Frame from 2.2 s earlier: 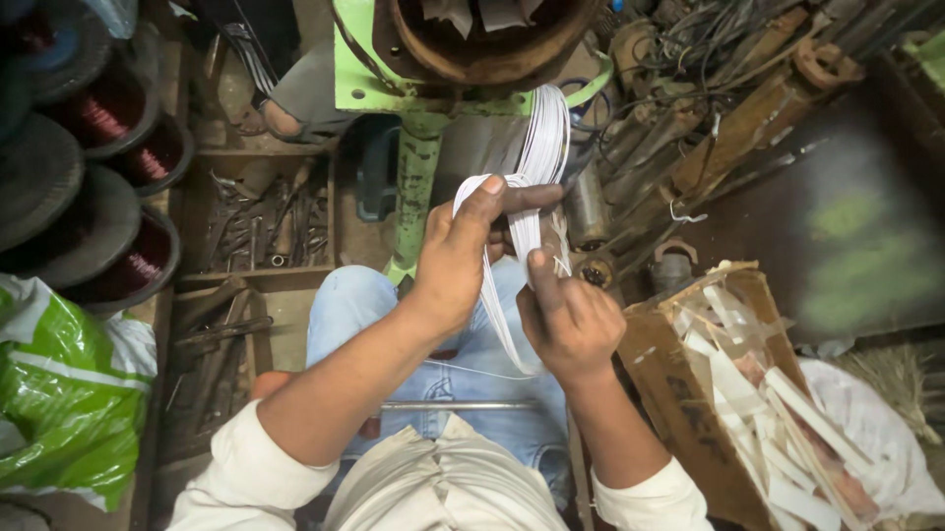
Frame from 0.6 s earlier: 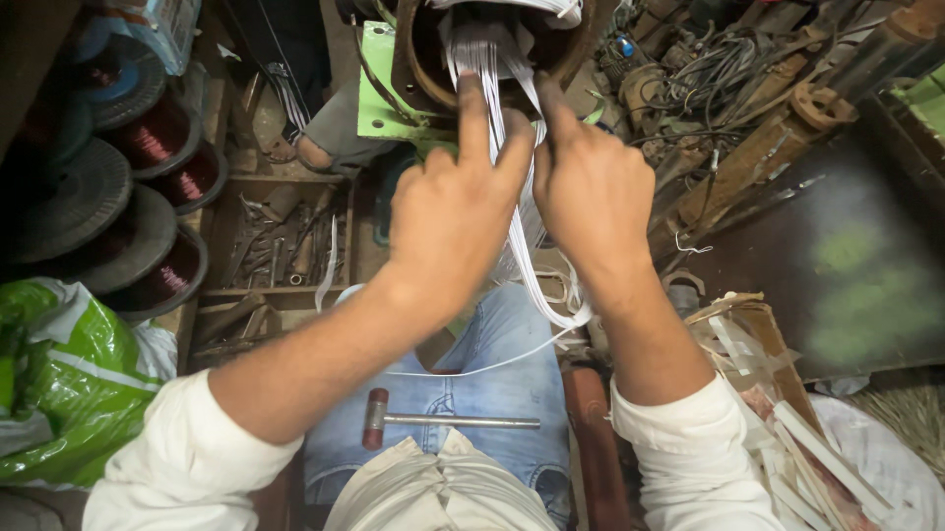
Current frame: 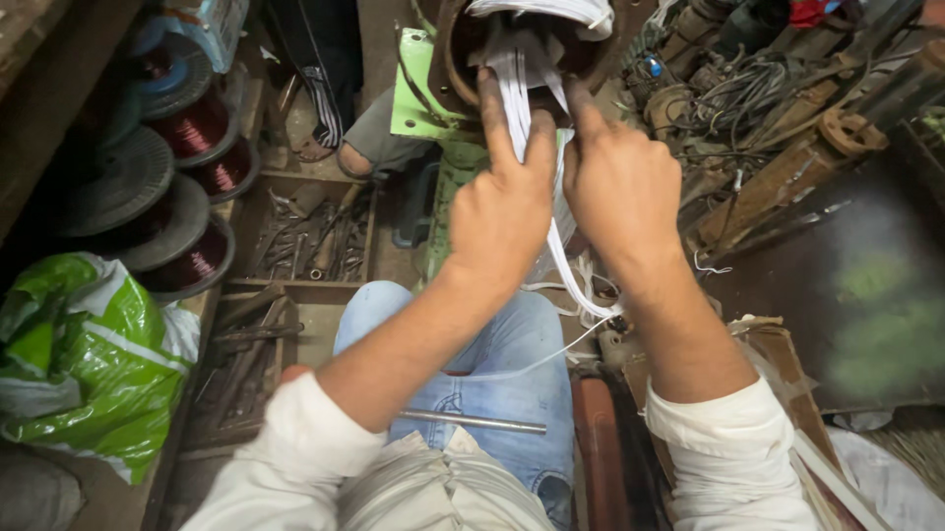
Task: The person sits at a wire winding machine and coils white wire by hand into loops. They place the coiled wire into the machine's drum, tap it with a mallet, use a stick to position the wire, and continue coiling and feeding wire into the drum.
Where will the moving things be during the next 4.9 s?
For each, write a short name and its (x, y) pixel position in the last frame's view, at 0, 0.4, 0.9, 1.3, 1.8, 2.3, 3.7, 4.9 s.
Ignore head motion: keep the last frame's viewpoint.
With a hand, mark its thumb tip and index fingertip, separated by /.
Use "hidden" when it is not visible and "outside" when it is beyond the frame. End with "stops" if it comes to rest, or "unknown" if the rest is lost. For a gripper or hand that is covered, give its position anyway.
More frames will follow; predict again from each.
white wire coil: (543, 177) (500, 168) (464, 134) (423, 138) (349, 51) (471, 61) (505, 79) (506, 100)
left hand: (528, 155)/(533, 112) (467, 136)/(474, 101) (433, 139)/(413, 105) (373, 85)/(364, 65) (310, 119)/(313, 49) (405, 29)/(409, 4) (498, 133)/(495, 98) (437, 81)/(409, 57)
right hand: (571, 140)/(574, 84) (529, 114)/(543, 87) (486, 130)/(490, 30) (459, 71)/(461, 22) (437, 117)/(371, 5) (486, 30)/(499, 2) (518, 124)/(527, 93) (561, 129)/(550, 98)

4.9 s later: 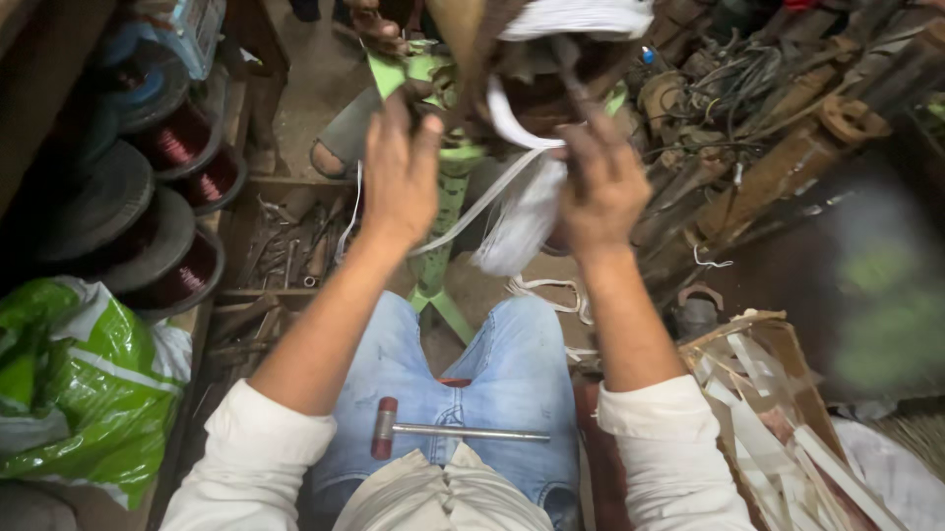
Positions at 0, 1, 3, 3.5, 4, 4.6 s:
rusty cylindrical motor housing (drum): (539, 59) (538, 21) (543, 80) (544, 145) (514, 180) (514, 180)
left hand: (438, 107)/(404, 78) (421, 133)/(374, 49) (535, 76)/(574, 39) (463, 187)/(481, 169) (437, 244)/(462, 198) (476, 223)/(483, 198)
right hand: (579, 154)/(568, 123) (617, 202)/(620, 175) (471, 196)/(482, 173) (482, 229)/(493, 211) (475, 224)/(496, 173) (494, 224)/(514, 198)

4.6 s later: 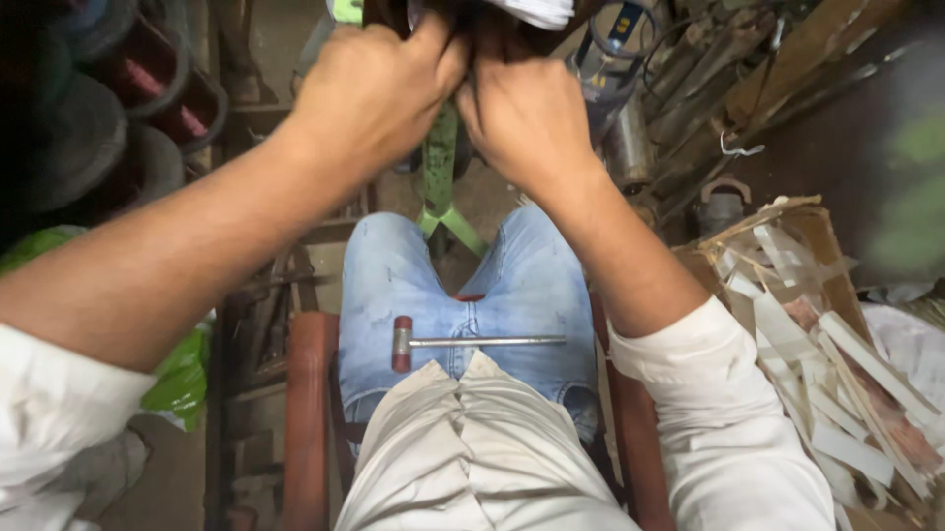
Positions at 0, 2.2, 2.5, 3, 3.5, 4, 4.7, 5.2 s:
white wire coil: hidden (482, 125) (466, 102) (419, 71) (420, 69) (457, 12) outside outside
rusty cylindrical motor housing (drum): (487, 15) (487, 15) (487, 15) (487, 15) outside outside outside outside
left hand: (436, 74)/(441, 35) (478, 100)/(502, 68) (452, 158)/(454, 103) (433, 112)/(435, 94) (545, 120)/(495, 71) (451, 51)/outside outside outside
right hand: (460, 75)/(484, 34) (465, 140)/(485, 114) (467, 131)/(486, 121) (466, 117)/(472, 116) (533, 206)/(544, 180) (555, 243)/(558, 231) (592, 61)/(607, 20) outside

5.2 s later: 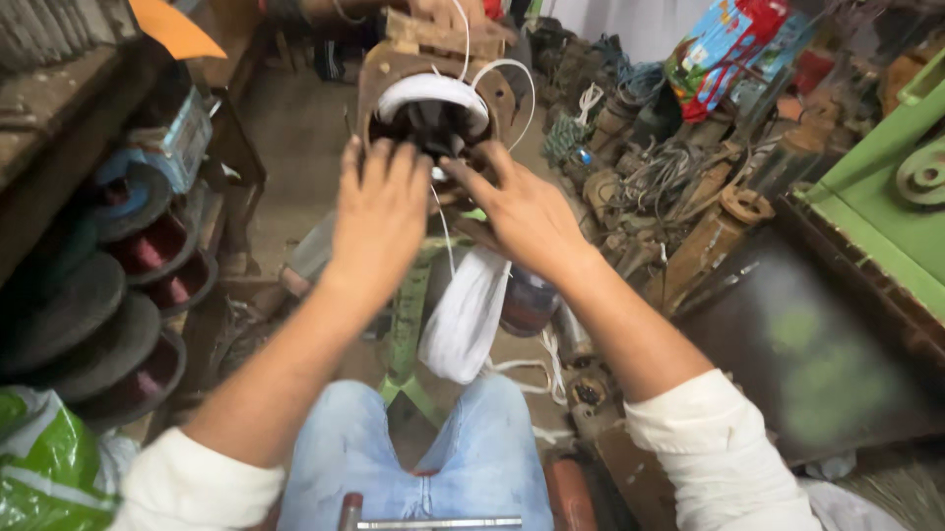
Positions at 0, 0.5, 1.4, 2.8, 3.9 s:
white wire coil: (440, 171) (432, 183) (408, 166) (408, 191) (380, 175)
rusty cylindrical motor housing (drum): (439, 103) (431, 138) stops
left hand: (428, 198)/(423, 153) (414, 197)/(414, 160) (396, 230)/(420, 166) (378, 209)/(404, 180) (282, 378)/(271, 348)
right hand: (469, 218)/(450, 160) (451, 212)/(445, 164) (402, 186)/(408, 147) (421, 226)/(423, 189) (528, 420)/(540, 402)

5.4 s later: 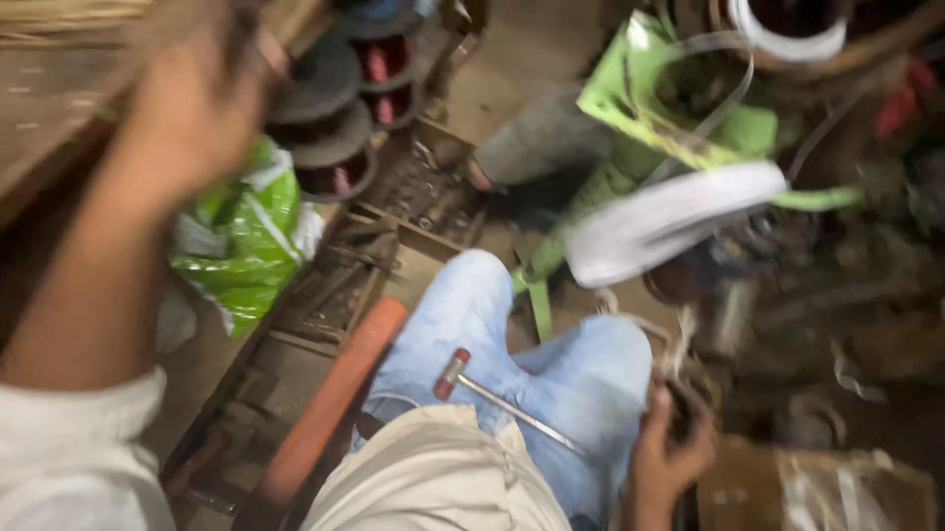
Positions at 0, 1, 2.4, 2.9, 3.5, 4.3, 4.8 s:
white wire coil: (790, 32) (790, 32) (790, 32) (790, 32) (790, 32) (790, 32) (707, 124)
thin wooden stick: hidden (556, 342) (475, 415) (670, 241) (705, 165) (720, 169) (744, 205)
thin wooden stick: hidden (543, 343) (459, 394) (480, 274) (460, 281) (564, 239) (705, 156)
right hand: (663, 391)/(674, 380) (573, 347)/(584, 351) (486, 468)/(483, 440) (691, 397)/(738, 418) (715, 264)/(725, 264) (732, 279)/(732, 276) (749, 312)/(765, 323)

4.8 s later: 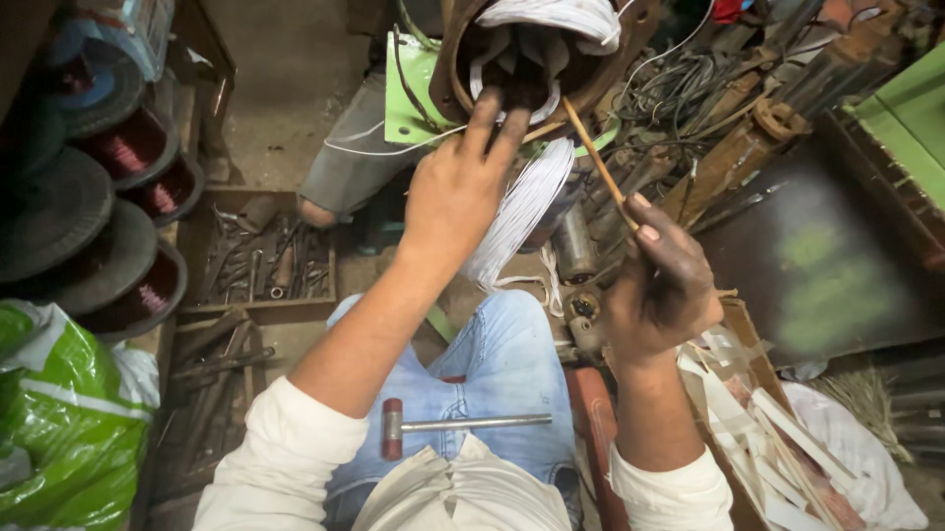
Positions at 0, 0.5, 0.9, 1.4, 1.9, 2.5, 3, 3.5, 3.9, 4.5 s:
thin wooden stick: (600, 162) (570, 166) (562, 157) (599, 154) (560, 159) (569, 167) (575, 163) (530, 129) (486, 117) (491, 97)
left hand: (502, 162)/(513, 113) (508, 170)/(519, 113) (510, 169)/(519, 112) (514, 174)/(522, 114) (513, 173)/(519, 116) (516, 176)/(516, 115) (517, 178)/(517, 114) (513, 176)/(513, 113) (497, 168)/(495, 163) (509, 185)/(498, 160)
right hand: (635, 233)/(652, 236) (603, 234)/(627, 233) (598, 223)/(624, 223) (633, 218)/(656, 219) (594, 224)/(618, 225) (603, 234)/(630, 237) (607, 233)/(632, 233) (562, 189)/(583, 188) (480, 178)/(495, 174) (484, 150)/(495, 138)

